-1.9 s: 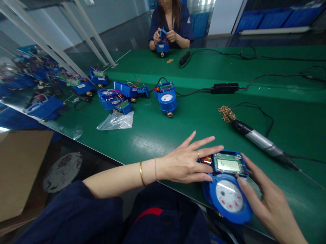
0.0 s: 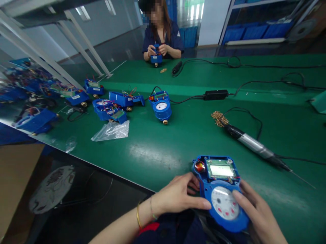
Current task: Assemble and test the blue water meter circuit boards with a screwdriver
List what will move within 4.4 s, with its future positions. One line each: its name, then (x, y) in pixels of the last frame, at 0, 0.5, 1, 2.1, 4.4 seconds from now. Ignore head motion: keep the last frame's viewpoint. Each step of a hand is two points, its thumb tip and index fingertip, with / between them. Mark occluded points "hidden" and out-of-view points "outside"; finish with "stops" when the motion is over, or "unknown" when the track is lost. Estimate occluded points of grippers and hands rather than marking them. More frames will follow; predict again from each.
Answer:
blue water meter with fitted display: (221, 192) (224, 192) (222, 193) (216, 181) (204, 152)
left hand: (214, 213)/(200, 186) (215, 201)/(208, 181) (212, 197)/(209, 184) (205, 190)/(207, 180) (191, 148)/(179, 130)

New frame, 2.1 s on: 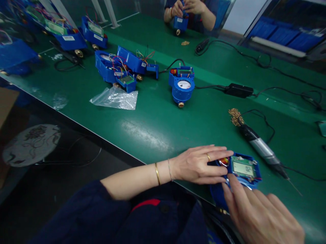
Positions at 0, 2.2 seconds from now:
blue water meter with fitted display: (237, 176) (221, 145)
left hand: (224, 183)/(224, 173) (215, 138)/(199, 116)
right hand: (224, 188)/(229, 178) (231, 143)/(223, 138)

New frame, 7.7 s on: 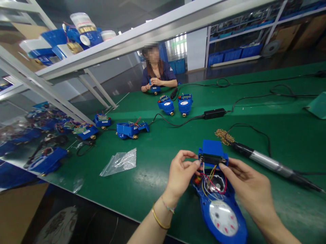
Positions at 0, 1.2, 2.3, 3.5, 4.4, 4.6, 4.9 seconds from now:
left hand: (203, 162)/(196, 158) (203, 170)/(202, 170) (210, 170)/(208, 177) (207, 170)/(207, 176) (207, 170)/(206, 177) (207, 170)/(206, 177) (206, 168)/(204, 171)

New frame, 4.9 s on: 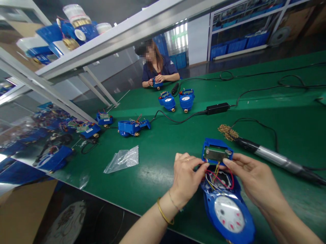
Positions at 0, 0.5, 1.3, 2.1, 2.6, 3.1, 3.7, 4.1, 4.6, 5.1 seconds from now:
LCD circuit board in blue holder: (217, 152) (214, 156) (208, 158) (206, 156) (209, 157) (204, 159) stops
left hand: (209, 164)/(207, 168) (207, 169)/(209, 140) (210, 173)/(203, 150) (206, 171)/(201, 152) (208, 172)/(204, 153) (206, 171)/(197, 152) stops
right hand: (222, 160)/(222, 157) (219, 161)/(215, 160) (218, 190)/(207, 187) (213, 172)/(213, 174) (214, 173)/(220, 181) (215, 173)/(218, 174) (216, 175)/(219, 174) (211, 173)/(216, 175) (211, 172)/(216, 177) (217, 175)/(220, 180)

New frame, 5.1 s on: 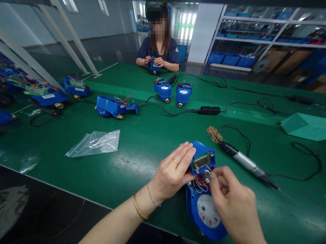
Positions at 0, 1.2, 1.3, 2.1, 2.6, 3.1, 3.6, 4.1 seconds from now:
left hand: (199, 171)/(198, 151) (196, 167)/(196, 148) (198, 169)/(197, 148) (196, 168)/(196, 148) (196, 171)/(191, 147) (197, 173)/(190, 152) (203, 177)/(197, 156) (208, 175)/(194, 157)
right hand: (210, 175)/(211, 180) (205, 168)/(200, 173) (201, 169)/(200, 177) (209, 169)/(204, 177) (206, 169)/(203, 180) (200, 172)/(197, 181) (200, 171)/(202, 188) (202, 171)/(208, 190)

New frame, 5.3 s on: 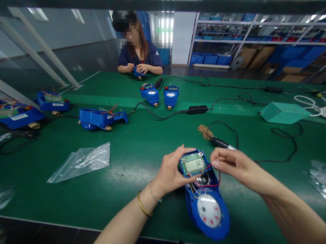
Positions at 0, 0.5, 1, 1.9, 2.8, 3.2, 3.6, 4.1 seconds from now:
blue water meter with loose wires: (206, 201) (206, 201) (206, 201) (210, 205) (211, 201) (213, 201) (217, 201) (214, 203)
LCD circuit board in blue holder: (194, 164) (193, 163) (193, 163) (194, 163) (192, 165) (195, 165) (197, 164) (204, 177)
left hand: (202, 176)/(196, 153) (202, 176)/(194, 153) (202, 174)/(192, 152) (205, 176)/(191, 158) (202, 177)/(190, 157) (206, 179)/(194, 155) (209, 178)/(195, 155) (210, 190)/(203, 165)
right hand: (210, 161)/(216, 169) (209, 161)/(213, 167) (209, 164)/(214, 171) (202, 193)/(205, 167) (207, 175)/(203, 177) (205, 175)/(202, 176) (205, 172)/(202, 175) (208, 177)/(205, 186)

